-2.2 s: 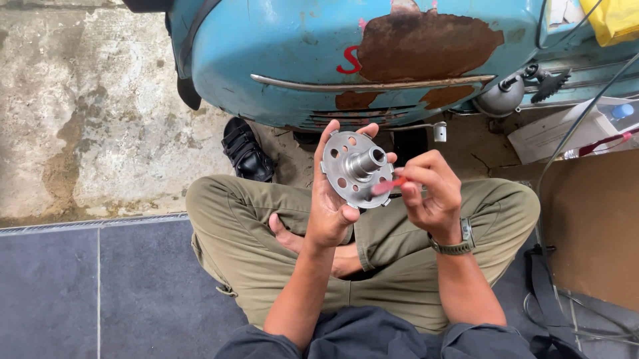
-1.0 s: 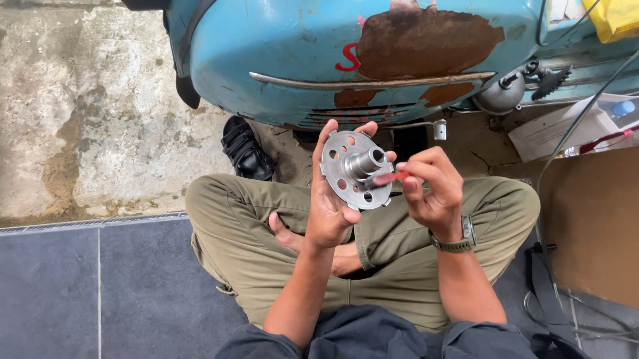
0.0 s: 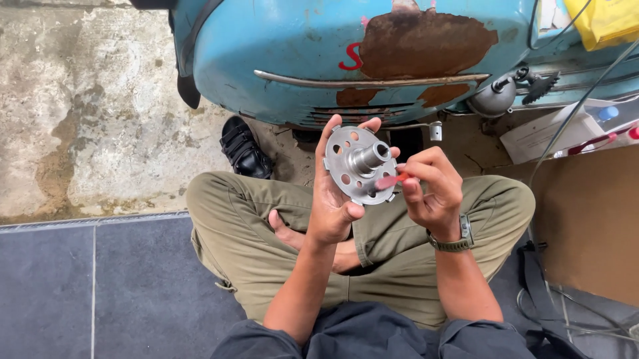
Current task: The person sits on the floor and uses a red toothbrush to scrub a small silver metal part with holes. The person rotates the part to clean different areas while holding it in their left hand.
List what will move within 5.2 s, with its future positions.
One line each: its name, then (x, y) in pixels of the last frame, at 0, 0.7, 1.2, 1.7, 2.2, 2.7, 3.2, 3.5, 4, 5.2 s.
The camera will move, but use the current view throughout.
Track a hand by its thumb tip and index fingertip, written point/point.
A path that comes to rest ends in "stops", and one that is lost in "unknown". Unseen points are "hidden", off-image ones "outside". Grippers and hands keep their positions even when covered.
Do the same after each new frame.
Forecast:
red toothbrush: (399, 178) (402, 187) (404, 172) (397, 170) (395, 180) (401, 173) (395, 179) (394, 174) (397, 166) (391, 173)
left hand: (354, 217)/(331, 115) (359, 223)/(333, 109) (372, 218)/(336, 107) (366, 223)/(327, 111) (371, 222)/(329, 122) (379, 220)/(333, 124) (387, 220)/(336, 125) (383, 215)/(328, 123) (385, 218)/(323, 125) (393, 217)/(325, 123)
right hand: (406, 182)/(397, 167) (409, 187)/(400, 172) (414, 175)/(405, 161) (405, 174)/(397, 160) (400, 182)/(389, 168) (408, 174)/(397, 163) (400, 181)/(390, 168) (396, 174)/(386, 163) (399, 163)/(391, 151) (394, 165)/(384, 155)

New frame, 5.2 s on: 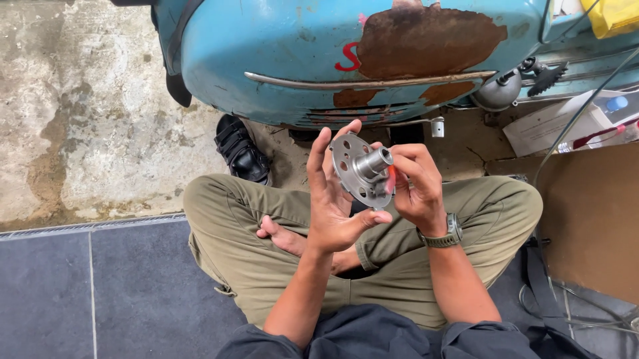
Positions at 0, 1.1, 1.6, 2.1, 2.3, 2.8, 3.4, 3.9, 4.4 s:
red toothbrush: (391, 174) (399, 166) (399, 172) (399, 163) (399, 171) (401, 178) (401, 176) (404, 166) (406, 170)
left hand: (393, 221)/(322, 126) (385, 228)/(327, 127) (390, 228)/(333, 126) (387, 227)/(330, 128) (387, 230)/(332, 129) (389, 231)/(338, 129) (382, 232)/(337, 126) (369, 224)/(331, 121) (359, 226)/(334, 121)
right hand: (393, 165)/(384, 156) (404, 165)/(390, 147) (402, 171)/(395, 150) (403, 164)/(398, 147) (400, 170)/(394, 153) (400, 174)/(397, 158) (403, 174)/(400, 156) (407, 165)/(407, 148) (407, 170)/(408, 151)

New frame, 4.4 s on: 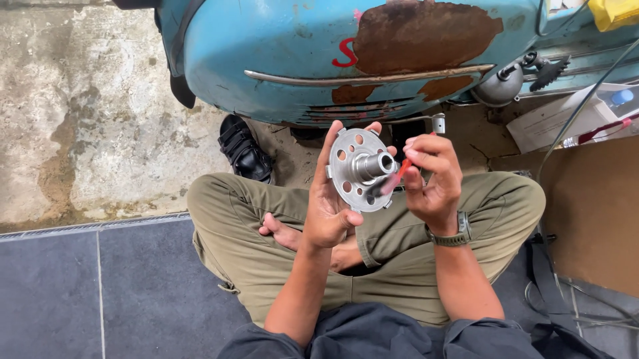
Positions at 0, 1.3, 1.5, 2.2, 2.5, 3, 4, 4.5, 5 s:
silver metal disc with holes: (360, 169) (362, 171) (366, 173) (368, 177) (369, 178) (367, 180) (369, 180) stops
red toothbrush: (403, 168) (407, 160) (404, 171) (408, 166) (409, 166) (410, 167) (413, 157) stops
left hand: (356, 222)/(332, 120) (352, 226)/(339, 123) (356, 226)/(344, 124) (358, 236)/(349, 127) (359, 237)/(350, 128) (357, 239)/(349, 129) (360, 242)/(353, 128) (364, 243)/(358, 130) (356, 242)/(358, 130)
right hand: (405, 168)/(406, 149) (411, 161)/(410, 143) (407, 168)/(406, 150) (412, 165)/(410, 147) (412, 167)/(409, 149) (413, 167)/(411, 149) (415, 157)/(412, 141) stops

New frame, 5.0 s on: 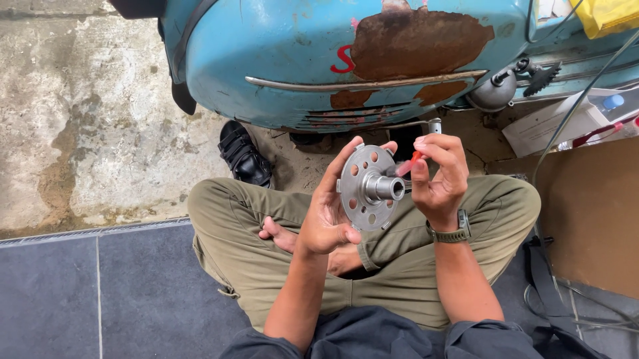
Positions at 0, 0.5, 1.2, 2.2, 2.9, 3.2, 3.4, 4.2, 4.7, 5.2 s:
silver metal disc with holes: (369, 186) (368, 186) (374, 191) (372, 187) (372, 189) (372, 186) (375, 189) (376, 191) stops
red toothbrush: (414, 158) (416, 163) (417, 160) (420, 165) (420, 167) (421, 165) (420, 162) (422, 166) (422, 159) (425, 168)
left hand: (356, 244)/(357, 133) (350, 249)/(357, 134) (355, 251)/(366, 139) (349, 244)/(364, 133) (349, 244)/(359, 132) (349, 245)/(362, 134) (353, 247)/(366, 137) (354, 247)/(368, 138) (361, 249)/(376, 140) (357, 248)/(375, 139)

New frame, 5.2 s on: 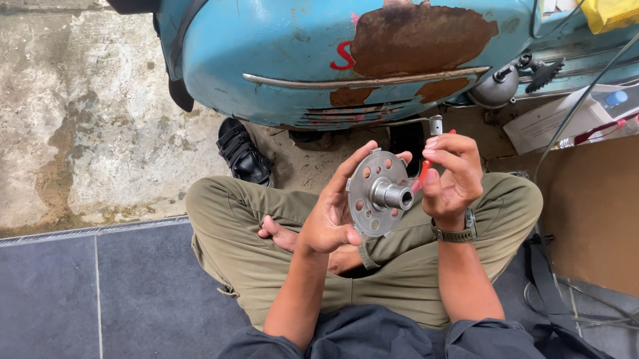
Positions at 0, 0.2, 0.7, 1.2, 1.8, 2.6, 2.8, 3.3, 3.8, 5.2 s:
silver metal disc with holes: (378, 192) (383, 195) (379, 192) (385, 197) (380, 196) (383, 200) (388, 203) (382, 200) (386, 210) (379, 198)
red toothbrush: (425, 167) (425, 158) (426, 164) (424, 157) (425, 162) (426, 160) (428, 161) (421, 161) (416, 167) (407, 168)
left hand: (357, 248)/(374, 138) (367, 254)/(380, 144) (354, 246)/(376, 139) (366, 254)/(382, 153) (351, 237)/(384, 144) (349, 236)/(386, 157) (361, 238)/(396, 157) (352, 227)/(387, 157) (360, 230)/(399, 168) (348, 214)/(394, 164)
right hand: (424, 167)/(424, 149) (422, 159)/(426, 144) (426, 163)/(425, 147) (425, 157)/(423, 142) (428, 160)/(426, 144) (428, 159)/(428, 143) (430, 160)/(431, 143) (423, 161)/(426, 144) (416, 167)/(419, 151) (408, 167)/(409, 152)

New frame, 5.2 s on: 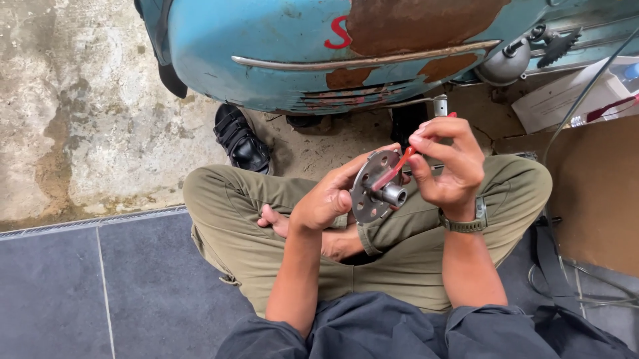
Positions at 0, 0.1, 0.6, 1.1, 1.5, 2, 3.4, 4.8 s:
silver metal disc with holes: (376, 187) (373, 187) (382, 191) (373, 183) (371, 183) (364, 187) (339, 146) (354, 151)
red toothbrush: (406, 156) (413, 146) (408, 155) (415, 140) (411, 141) (404, 145) (396, 147) (384, 157)
left hand: (344, 204)/(393, 151) (337, 199)/(394, 145) (351, 204)/(397, 152) (338, 205)/(397, 147) (335, 201)/(391, 145) (325, 210)/(392, 154) (296, 157)/(339, 106) (340, 184)/(343, 102)
right hand: (407, 154)/(408, 138) (417, 145)/(419, 129) (409, 153)/(411, 137) (419, 136)/(422, 123) (413, 140)/(416, 126) (406, 142)/(408, 129) (404, 144)/(403, 134) (386, 155)/(385, 144)

